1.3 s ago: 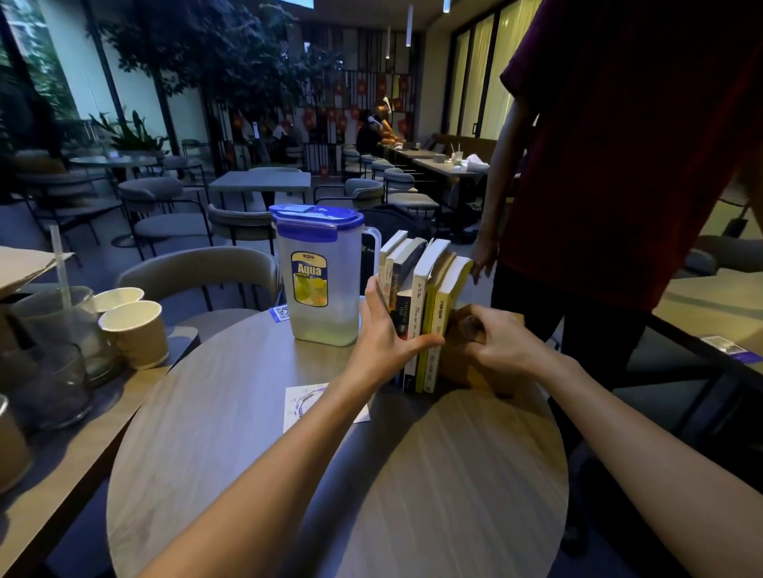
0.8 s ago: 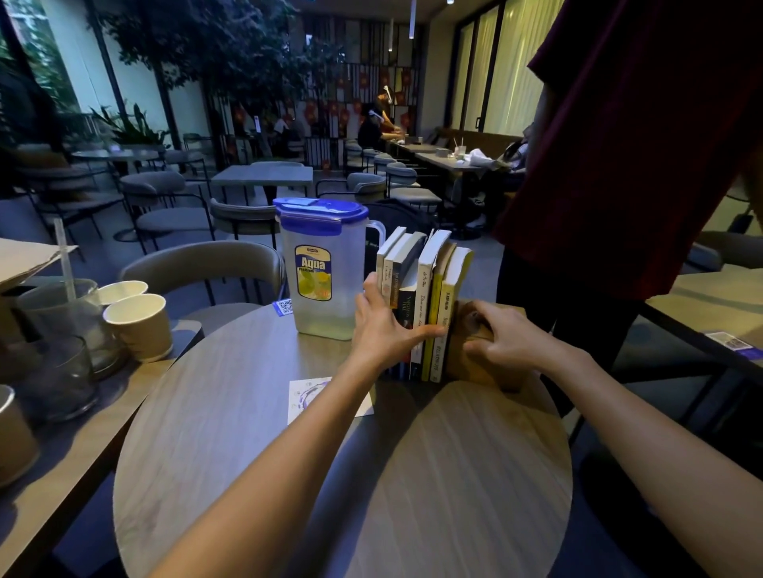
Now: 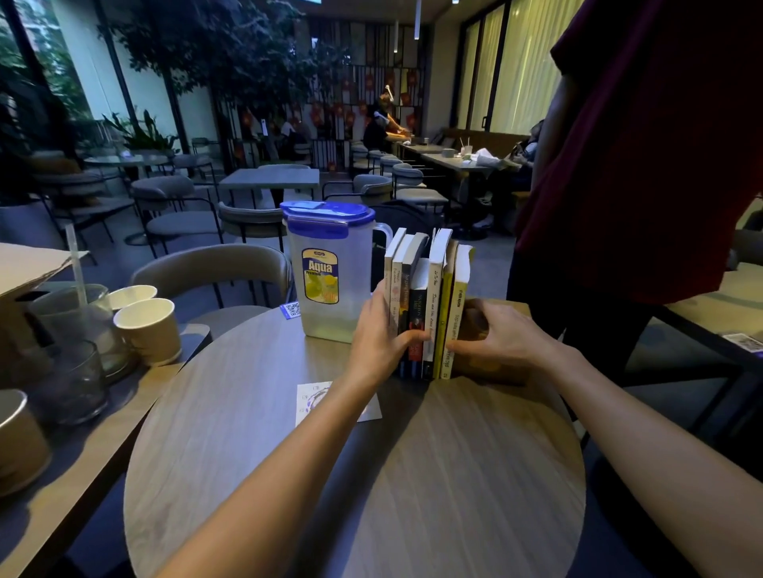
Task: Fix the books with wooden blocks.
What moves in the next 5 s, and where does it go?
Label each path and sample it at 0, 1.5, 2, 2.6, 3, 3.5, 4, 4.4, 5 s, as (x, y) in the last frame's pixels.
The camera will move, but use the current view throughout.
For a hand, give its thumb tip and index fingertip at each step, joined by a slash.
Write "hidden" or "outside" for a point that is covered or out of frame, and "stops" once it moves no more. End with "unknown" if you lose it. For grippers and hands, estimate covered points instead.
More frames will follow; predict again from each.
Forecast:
left hand: (428, 331)/(399, 283) (430, 332)/(399, 295) (402, 328)/(396, 299) (411, 331)/(397, 304) (415, 323)/(401, 299) (415, 322)/(398, 296) (417, 326)/(393, 296) (415, 326)/(391, 299) (421, 331)/(379, 291)
right hand: (445, 343)/(458, 306) (436, 335)/(455, 306) (442, 334)/(456, 304) (428, 334)/(443, 313) (433, 326)/(440, 310) (435, 330)/(448, 308) (434, 330)/(447, 305) (436, 336)/(447, 309) (461, 332)/(450, 295)

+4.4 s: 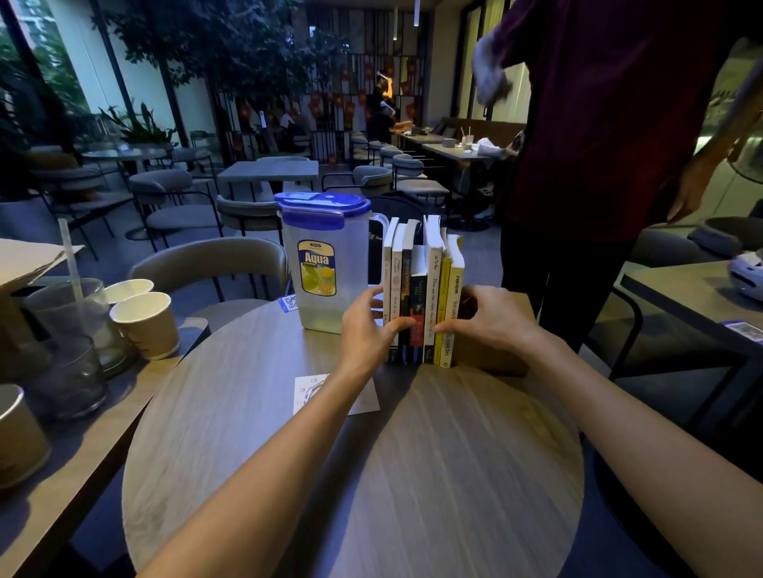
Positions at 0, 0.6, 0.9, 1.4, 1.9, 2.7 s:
left hand: (413, 318)/(389, 291) (418, 322)/(377, 283) (450, 308)/(362, 272) (450, 302)/(374, 269) (454, 308)/(385, 267) (449, 311)/(384, 266)
right hand: (434, 327)/(445, 300) (459, 323)/(448, 286) (465, 239)/(450, 254) (450, 226)/(435, 251) stops

